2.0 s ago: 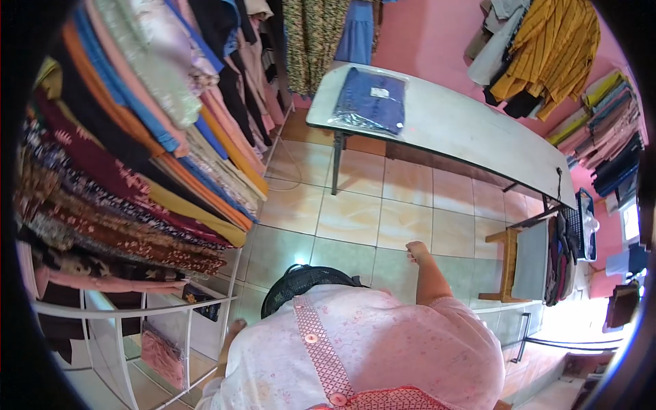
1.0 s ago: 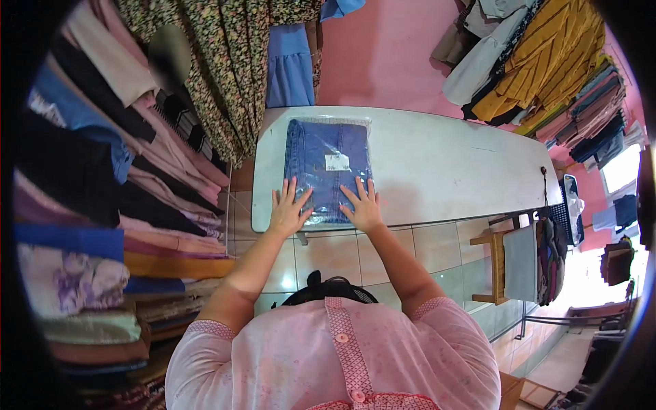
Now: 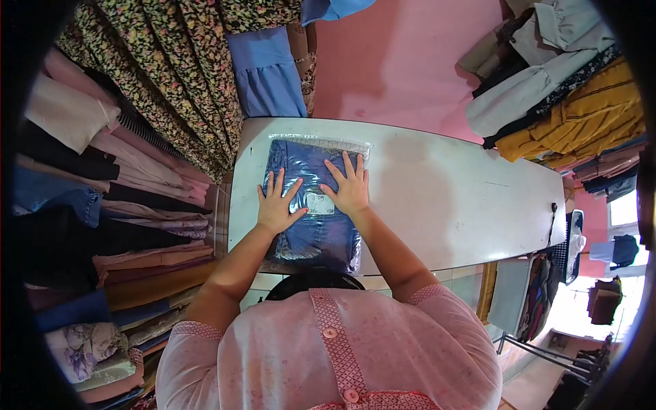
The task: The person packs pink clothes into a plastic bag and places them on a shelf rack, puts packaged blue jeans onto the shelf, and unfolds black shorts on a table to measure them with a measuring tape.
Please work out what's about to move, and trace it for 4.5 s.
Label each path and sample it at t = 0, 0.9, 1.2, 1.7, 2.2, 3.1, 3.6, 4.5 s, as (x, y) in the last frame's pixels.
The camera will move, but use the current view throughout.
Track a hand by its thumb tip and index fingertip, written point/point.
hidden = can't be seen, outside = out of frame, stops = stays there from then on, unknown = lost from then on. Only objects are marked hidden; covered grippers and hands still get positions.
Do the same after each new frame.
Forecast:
blue jeans in clear plastic bag: (316, 201) (316, 209) (315, 207) (315, 208) (312, 209) (297, 338) (284, 407) outside
left hand: (305, 211)/(301, 180) (302, 226)/(294, 199) (307, 235)/(298, 206) (303, 233)/(295, 207) (271, 246)/(269, 241) (277, 371)/(269, 352) outside outside
right hand: (323, 187)/(329, 162) (324, 190)/(333, 165) (321, 203)/(327, 177) (324, 204)/(328, 178) (341, 253)/(348, 242) (345, 356)/(343, 335) (288, 404)/(289, 401) outside

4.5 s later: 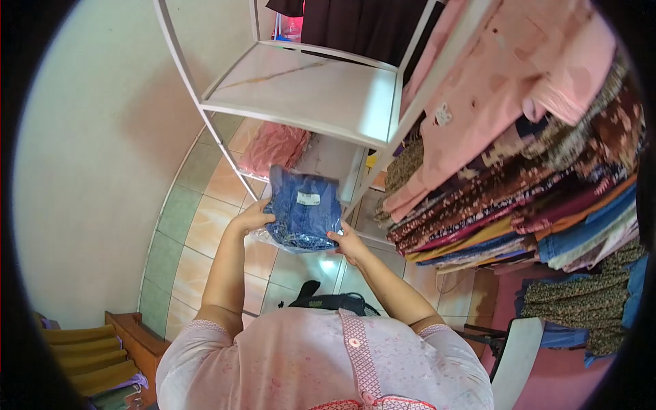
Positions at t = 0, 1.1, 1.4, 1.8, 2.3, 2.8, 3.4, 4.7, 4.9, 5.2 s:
blue jeans in clear plastic bag: (303, 209) (324, 176) (328, 172) (328, 172) hidden hidden hidden hidden hidden hidden
left hand: (275, 220)/(280, 202) (293, 193)/(304, 180) (260, 289)/(259, 280) (296, 277)/(296, 267) (401, 360)/(406, 360) (427, 384)/(430, 379) outside outside outside outside
right hand: (327, 235)/(329, 220) (337, 214)/(334, 195) (364, 326)/(366, 318) (378, 377)/(381, 375) outside outside outside outside outside outside

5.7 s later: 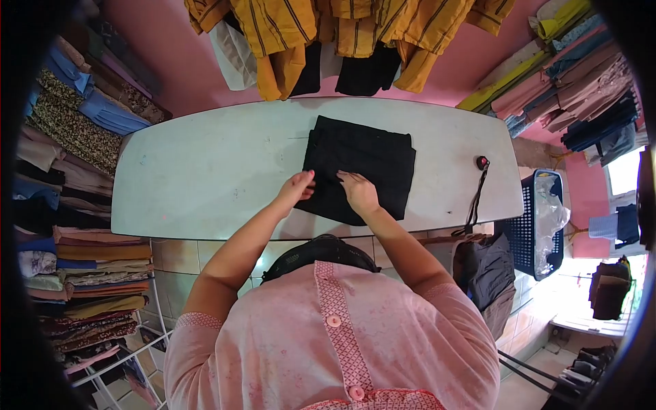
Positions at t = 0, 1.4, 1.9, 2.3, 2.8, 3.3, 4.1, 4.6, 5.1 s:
black drawstring pants: (359, 167) (313, 173) (293, 171) (288, 167) (303, 166) (305, 167) (329, 173) (331, 171) (312, 168)
left hand: (312, 175)/(312, 175) (147, 194)/(153, 188) (154, 168)/(155, 165) (226, 203)/(215, 187) (225, 202)/(215, 185) (231, 213)/(219, 199) (231, 213)/(219, 199) (231, 213)/(219, 199) (223, 208)/(214, 199)
right hand: (340, 186)/(339, 175) (471, 146)/(471, 144) (455, 122)/(470, 115) (335, 213)/(344, 203) (431, 153)/(434, 148) (401, 152)/(396, 152) (436, 141)/(441, 139) (437, 200)/(449, 192) (433, 155)/(446, 142)

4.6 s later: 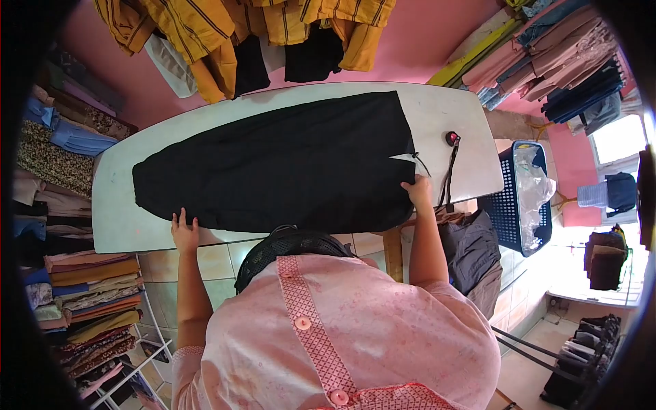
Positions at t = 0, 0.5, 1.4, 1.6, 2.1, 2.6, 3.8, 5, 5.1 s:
black drawstring pants: (287, 164) (264, 165) (263, 163) (271, 159) (272, 160) (292, 162) stops
black and red measuring tape: (452, 138) (452, 138) (452, 138) (452, 138) (452, 138) (452, 138) (270, 187) (368, 179) (365, 181)
left hand: (194, 219)/(182, 207) (186, 215)/(177, 208) (149, 206)/(154, 212) (148, 205)/(152, 207) (153, 216)/(151, 211) (162, 231)/(144, 214) (250, 188)/(256, 183) (149, 221)/(149, 220) (148, 219)/(148, 219)
right hand: (403, 183)/(416, 173) (392, 135)/(406, 120) (397, 168)/(421, 159) (405, 169)/(420, 165) (416, 124)/(421, 119) (444, 154)/(450, 155) (274, 194)/(260, 183) (384, 172)/(383, 172) (381, 174)/(380, 175)

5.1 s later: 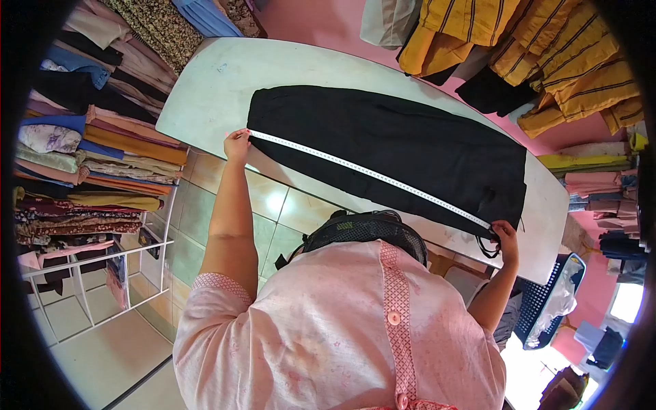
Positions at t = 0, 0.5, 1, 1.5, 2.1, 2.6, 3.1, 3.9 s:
black and red measuring tape: (495, 229) (488, 227) (486, 230) (550, 255) (534, 238) stops
right hand: (496, 226)/(493, 225) (487, 226)/(485, 225) (473, 238)/(481, 225) (538, 251)/(542, 247) (520, 239)/(524, 231) stops

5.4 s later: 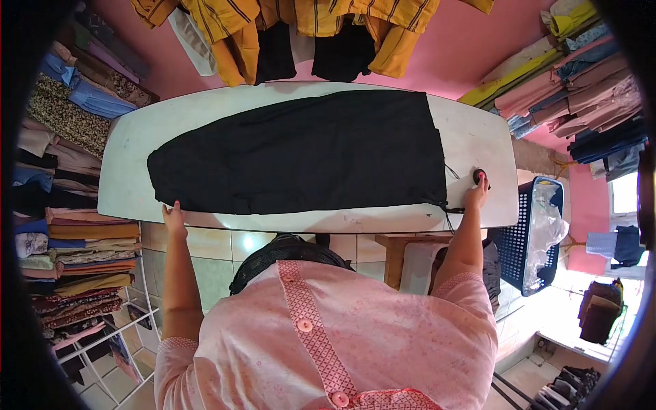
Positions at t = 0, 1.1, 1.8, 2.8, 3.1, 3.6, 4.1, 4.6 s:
black drawstring pants: (302, 156) (244, 184) (227, 192) (303, 269) (269, 339) (242, 327) (210, 243) (270, 139)
left hand: (175, 200)/(167, 202) (127, 197)/(135, 189) (151, 208)/(149, 192) (269, 338)/(270, 323) (248, 325)/(243, 305) (154, 287)/(146, 273) (98, 180)/(88, 172) (198, 74)/(201, 59)
right hand: (474, 188)/(482, 174) (383, 190)/(392, 175) (338, 207)/(349, 190) (307, 326)/(309, 316) (292, 319)/(296, 308) (324, 313)/(332, 297) (358, 180)/(381, 168) (343, 52)/(366, 48)

